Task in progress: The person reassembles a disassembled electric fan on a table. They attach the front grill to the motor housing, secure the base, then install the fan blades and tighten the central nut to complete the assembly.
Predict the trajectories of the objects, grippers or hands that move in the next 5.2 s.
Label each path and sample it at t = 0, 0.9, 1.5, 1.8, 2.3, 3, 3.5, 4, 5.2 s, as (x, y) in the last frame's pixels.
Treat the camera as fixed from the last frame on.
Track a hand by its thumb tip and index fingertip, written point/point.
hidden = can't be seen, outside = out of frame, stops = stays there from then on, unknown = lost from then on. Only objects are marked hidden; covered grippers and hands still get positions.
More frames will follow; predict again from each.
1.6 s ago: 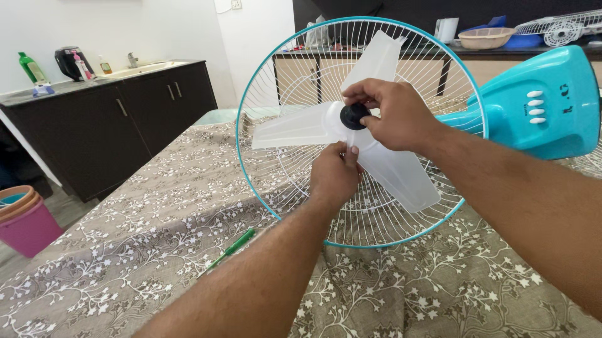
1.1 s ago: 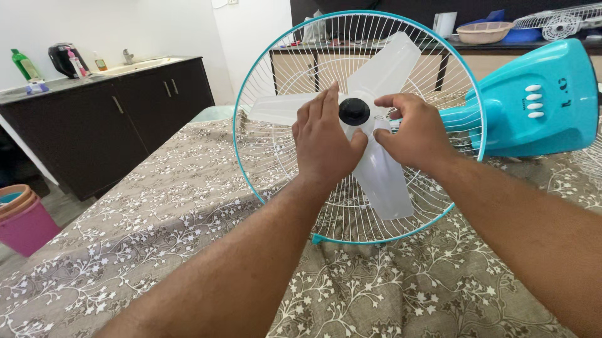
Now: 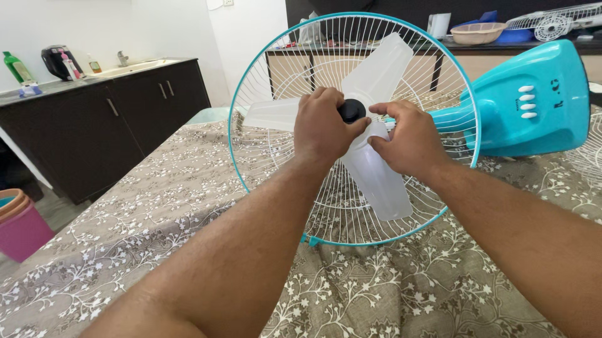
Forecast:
left hand: (365, 126)/(342, 108) (367, 117)/(339, 93) (377, 107)/(333, 129) (361, 115)/(340, 133) (341, 134)/(329, 156) (344, 150)/(346, 151) (345, 150)/(345, 155) stops
right hand: (371, 141)/(373, 110) (372, 143)/(372, 110) (371, 145)/(378, 112) (371, 144)/(379, 112) (373, 125)/(380, 107) (339, 121)/(344, 104) (325, 115)/(364, 117) (350, 129)/(354, 104) (335, 128)/(359, 105)

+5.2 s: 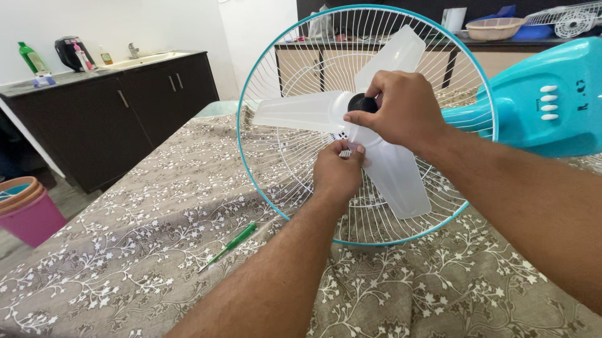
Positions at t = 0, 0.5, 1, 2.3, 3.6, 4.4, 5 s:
black fan blade nut: (363, 107) (365, 109) (370, 96) (367, 102) stops
left hand: (361, 149)/(359, 151) (363, 149)/(360, 152) (362, 151)/(359, 158) (362, 171)/(346, 116) (365, 171)/(349, 120) (352, 163)/(339, 106) (351, 163)/(341, 106)
right hand: (348, 124)/(373, 100) (355, 129)/(363, 92) (366, 101)/(368, 86) (372, 115)/(369, 90) (358, 115)/(357, 82) (357, 106)/(371, 83) (366, 109)/(361, 88)

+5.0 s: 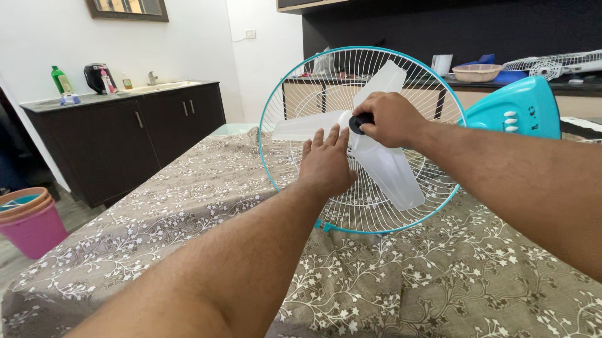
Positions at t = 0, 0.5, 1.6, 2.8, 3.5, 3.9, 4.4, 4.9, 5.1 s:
right hand: (364, 129)/(360, 113) (355, 119)/(380, 123) (368, 128)/(362, 111) (365, 129)/(356, 116) (361, 126)/(364, 108) (360, 125)/(358, 108) (358, 126)/(360, 113) (361, 122)/(365, 108) (364, 126)/(363, 113)

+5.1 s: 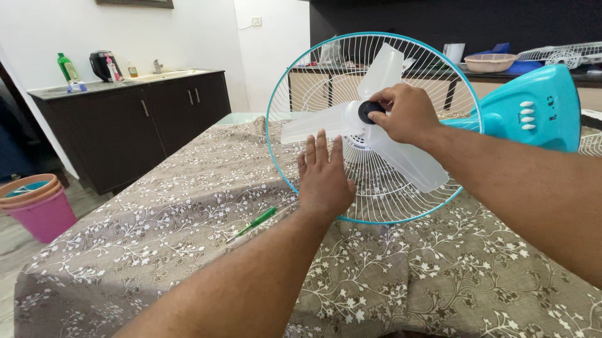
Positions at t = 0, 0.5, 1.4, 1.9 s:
left hand: (347, 183)/(333, 136) (325, 177)/(308, 136) (340, 201)/(317, 178) (340, 202)/(318, 178)
right hand: (375, 118)/(374, 103) (377, 124)/(368, 114) stops

